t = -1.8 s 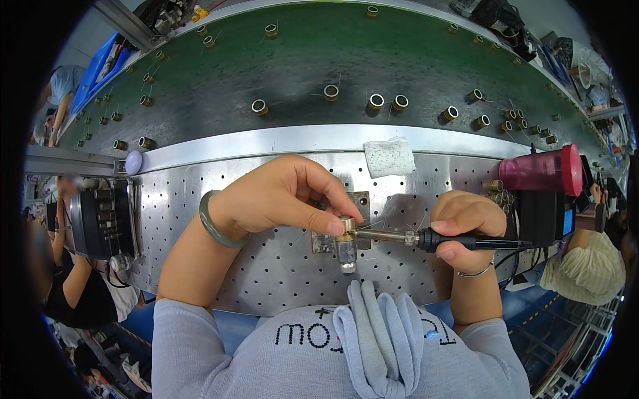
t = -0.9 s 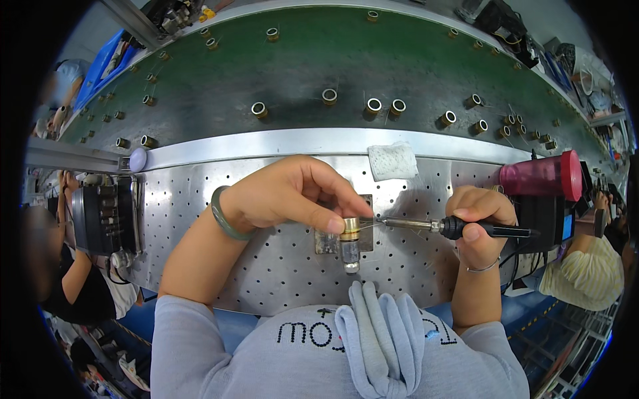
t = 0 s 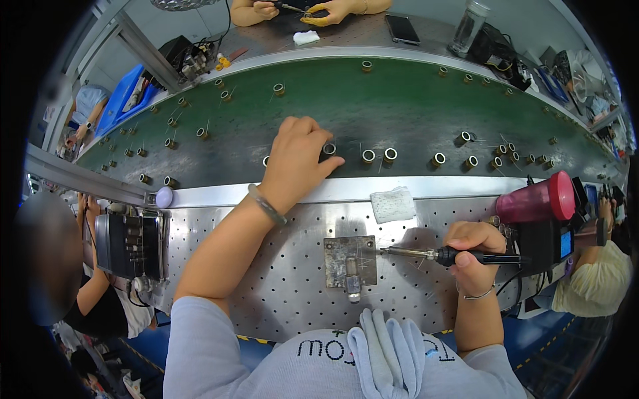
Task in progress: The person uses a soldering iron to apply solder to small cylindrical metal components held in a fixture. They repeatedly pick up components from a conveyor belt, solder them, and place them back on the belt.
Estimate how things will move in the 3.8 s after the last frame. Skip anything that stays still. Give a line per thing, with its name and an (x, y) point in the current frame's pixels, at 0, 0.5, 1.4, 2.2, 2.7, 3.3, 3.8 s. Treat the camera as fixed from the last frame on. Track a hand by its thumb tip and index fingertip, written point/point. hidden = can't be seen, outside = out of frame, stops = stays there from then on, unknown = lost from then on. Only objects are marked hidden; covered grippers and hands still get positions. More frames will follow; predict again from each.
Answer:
black-handled soldering iron: (447, 256) (438, 259) (428, 271) (427, 275) (427, 274) (429, 273) (443, 266)
brass cylinder with wire leads: (329, 151) (353, 260) stops
left hand: (335, 159)/(330, 139) (341, 268)/(359, 253) (346, 271)/(364, 257) (345, 273)/(364, 256) (346, 274)/(366, 256) (348, 274)/(366, 257) (348, 266)/(382, 219)
right hand: (454, 258)/(456, 246) (445, 264)/(449, 250) (430, 280)/(436, 261) (426, 286)/(436, 267) (428, 287)/(435, 267) (430, 283)/(438, 267) (448, 273)/(453, 257)

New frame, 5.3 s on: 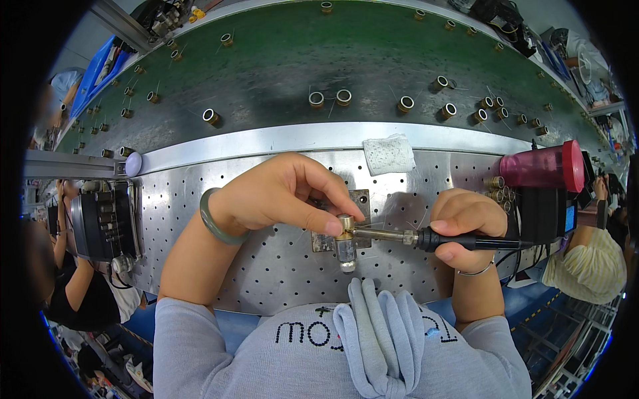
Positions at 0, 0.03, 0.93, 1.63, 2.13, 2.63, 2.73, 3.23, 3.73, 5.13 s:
black-handled soldering iron: (429, 238) (431, 238) (432, 240) (431, 238) (430, 241) (429, 242) (435, 240) (430, 239) (457, 224) (457, 221)
brass cylinder with wire leads: (344, 225) (345, 225) (339, 225) (342, 226) (343, 227) (342, 227) (342, 227) (343, 226) (157, 90) (157, 90)
brass cylinder with wire leads: (316, 101) (316, 101) (316, 101) (316, 101) (316, 101) (316, 101) (316, 101) (316, 101) (316, 101) (345, 229)
left hand: (336, 235)/(359, 215) (336, 236)/(360, 215) (334, 238)/(356, 217) (337, 236)/(357, 215) (335, 237)/(353, 216) (336, 238)/(355, 218) (337, 239)/(355, 218) (336, 238)/(357, 217) (222, 82)/(221, 69) (329, 230)/(347, 204)
right hand: (431, 253)/(440, 229) (432, 253)/(441, 229) (432, 250)/(442, 230) (432, 253)/(442, 227) (430, 255)/(442, 233) (430, 257)/(440, 234) (433, 254)/(443, 230) (432, 253)/(442, 230) (467, 231)/(470, 213) (465, 229)/(469, 211)

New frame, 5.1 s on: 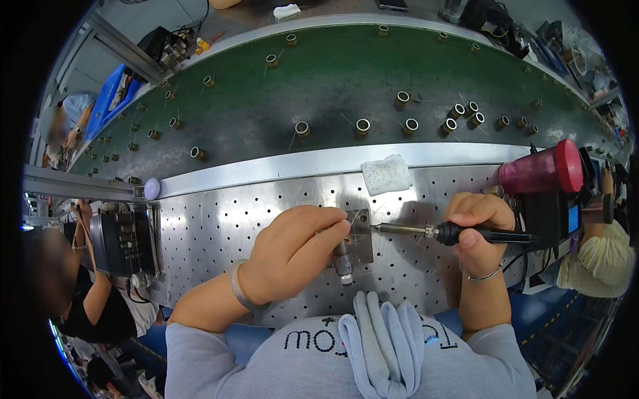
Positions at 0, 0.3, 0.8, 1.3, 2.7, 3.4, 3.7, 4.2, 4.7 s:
black-handled soldering iron: (448, 233) (445, 238) (422, 248) (431, 251) (423, 251) (436, 246) (426, 251) (431, 248) (422, 251)
left hand: (331, 247)/(344, 224) (306, 262)/(324, 232) (335, 251)/(349, 236) (334, 251)/(354, 235) (336, 255)/(356, 234) (330, 249)/(366, 193) (330, 249)/(355, 229) (333, 250)/(352, 234) (333, 250)/(351, 233)
right hand: (456, 240)/(460, 223) (454, 245)/(456, 227) (425, 261)/(430, 237) (434, 264)/(441, 240) (424, 265)/(431, 240) (441, 250)/(448, 236) (429, 262)/(436, 239) (433, 259)/(441, 237) (422, 262)/(432, 241)

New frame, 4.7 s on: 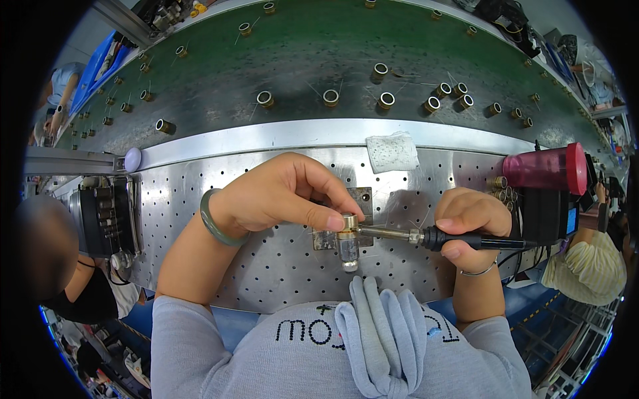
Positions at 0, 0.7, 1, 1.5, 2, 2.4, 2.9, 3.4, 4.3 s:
black-handled soldering iron: (434, 237) (434, 238) (438, 236) (455, 226) (455, 219) (457, 223) (438, 235) stops
brass cylinder with wire leads: (348, 223) (346, 224) (347, 224) (189, 64) (173, 71) stops
brass cylinder with wire leads: (330, 98) (330, 98) (330, 98) (330, 98) (330, 98) (352, 196) (354, 225) stops
left hand: (338, 231)/(357, 213) (337, 234)/(359, 213) (338, 236)/(361, 213) (204, 69)/(198, 60) (302, 105)/(304, 75) (329, 205)/(346, 188) (340, 235)/(363, 215) stops
right hand: (433, 249)/(446, 228) (434, 251)/(444, 228) (441, 244)/(448, 226) (463, 232)/(468, 216) (463, 224)/(467, 211) (463, 229)/(467, 213) (440, 244)/(448, 227) (439, 245)/(448, 225) (436, 251)/(446, 229)

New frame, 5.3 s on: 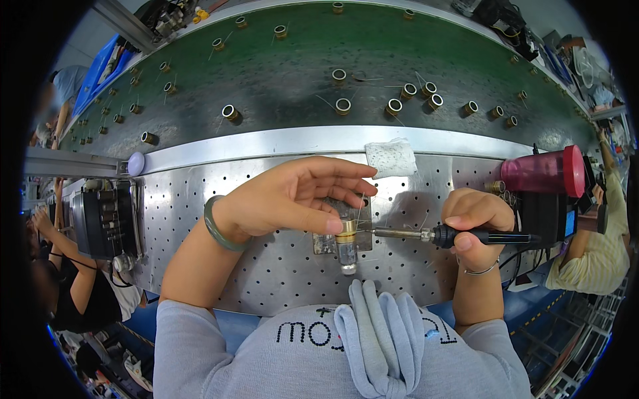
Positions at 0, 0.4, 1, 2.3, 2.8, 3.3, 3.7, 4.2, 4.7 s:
black-handled soldering iron: (444, 235) (435, 240) (434, 239) (432, 242) (445, 236) (452, 231) (453, 226) (442, 221) (439, 232)
brass cylinder with wire leads: (345, 229) (346, 229) (347, 230) (346, 229) (344, 229) (177, 78) stops
brass cylinder with wire leads: (342, 106) (342, 106) (342, 106) (342, 106) (342, 106) (342, 106) (342, 106) (350, 213) (343, 235)
left hand: (339, 233)/(372, 171) (333, 232)/(359, 213) (338, 232)/(355, 219) (337, 238)/(357, 219) (335, 240)/(361, 216) (188, 80)/(182, 72) (311, 123)/(307, 98) (326, 208)/(339, 197) (331, 227)/(351, 215)
right hand: (450, 240)/(457, 226) (436, 253)/(445, 229) (434, 252)/(443, 229) (433, 257)/(441, 232) (449, 243)/(456, 226) (457, 240)/(464, 222) (458, 230)/(463, 217) (441, 228)/(445, 217) (443, 236)/(449, 222)

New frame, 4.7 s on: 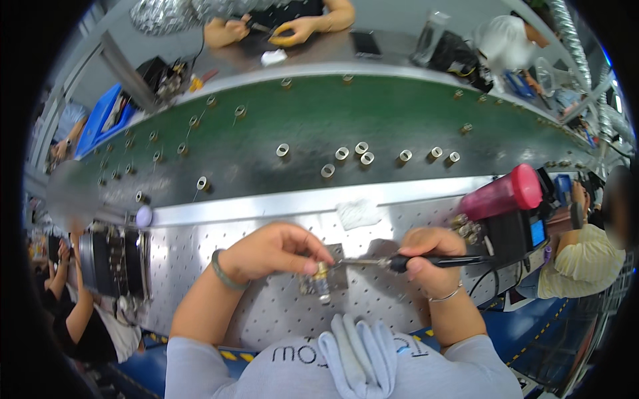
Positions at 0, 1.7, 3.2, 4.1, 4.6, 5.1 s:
left hand: (315, 269)/(330, 260) (321, 277)/(338, 262) (317, 270)/(342, 239) (320, 275)/(338, 260) stops
right hand: (405, 266)/(408, 255) (398, 282)/(401, 263) (411, 273)/(415, 259) (396, 283)/(402, 261) stops

